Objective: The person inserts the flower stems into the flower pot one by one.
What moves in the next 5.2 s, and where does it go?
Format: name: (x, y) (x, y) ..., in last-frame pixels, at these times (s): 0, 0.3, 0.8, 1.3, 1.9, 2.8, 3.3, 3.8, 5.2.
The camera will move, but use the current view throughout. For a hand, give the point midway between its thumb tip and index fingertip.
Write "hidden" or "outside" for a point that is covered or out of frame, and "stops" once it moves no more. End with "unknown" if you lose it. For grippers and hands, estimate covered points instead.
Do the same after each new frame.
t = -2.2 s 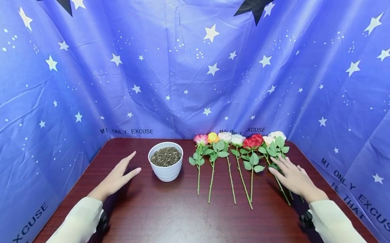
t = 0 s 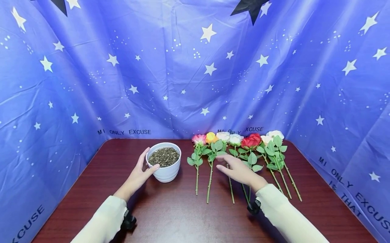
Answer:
pink artificial rose: (197, 158) (197, 158) (197, 158) (197, 158) (195, 158) (196, 142) (194, 127) (186, 117) (165, 112)
right hand: (219, 162) (209, 165) (200, 168) (197, 174) (199, 175) (199, 161) (197, 151) (189, 144) (166, 134)

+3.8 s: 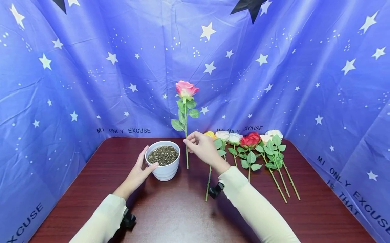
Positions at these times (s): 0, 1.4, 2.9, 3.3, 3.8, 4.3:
pink artificial rose: (185, 115) (164, 110) (149, 120) stops
right hand: (188, 142) (165, 133) (155, 141) (156, 142) (156, 145) (156, 145)

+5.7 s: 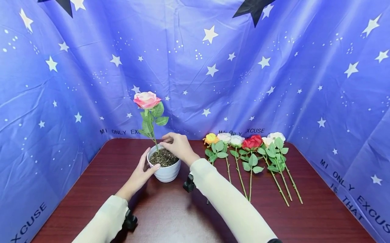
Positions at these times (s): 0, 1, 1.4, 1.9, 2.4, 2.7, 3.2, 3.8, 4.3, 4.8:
yellow artificial rose: (213, 159) (213, 159) (213, 159) (213, 159) (213, 159) (213, 159) (211, 160) (207, 159) (206, 152) (205, 139)
right hand: (163, 141) (193, 146) (206, 152) (214, 163) (214, 174) (213, 175) (212, 176) (211, 175) (210, 167) (210, 157)

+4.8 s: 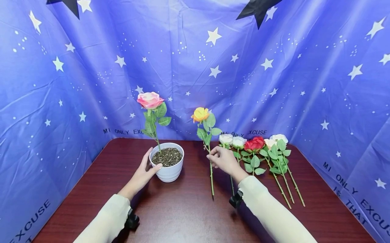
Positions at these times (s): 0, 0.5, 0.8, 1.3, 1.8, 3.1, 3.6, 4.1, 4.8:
yellow artificial rose: (207, 139) (201, 119) (197, 111) (189, 99) (181, 102) (169, 112) (167, 115) stops
right hand: (212, 157) (206, 142) (200, 135) (189, 123) (178, 121) (168, 128) (168, 132) (167, 134) (170, 135)

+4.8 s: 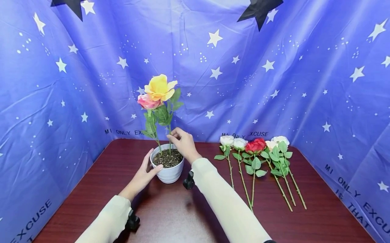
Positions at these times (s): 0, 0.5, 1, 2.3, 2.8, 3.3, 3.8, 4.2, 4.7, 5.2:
right hand: (171, 136) (171, 136) (170, 137) (170, 138) (167, 140) (167, 139) (169, 140) (177, 140) (194, 142) (214, 148)

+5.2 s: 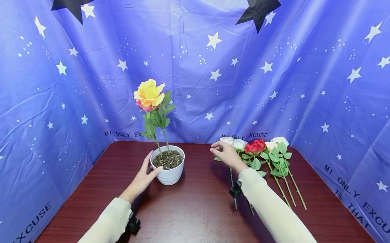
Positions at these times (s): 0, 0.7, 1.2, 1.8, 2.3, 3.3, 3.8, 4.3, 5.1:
white artificial rose: (227, 140) (227, 140) (227, 140) (230, 165) (226, 166) (227, 156) (225, 145) (222, 138) (211, 129)
right hand: (214, 149) (228, 164) (232, 174) (233, 178) (232, 180) (229, 172) (227, 163) (222, 157) (210, 148)

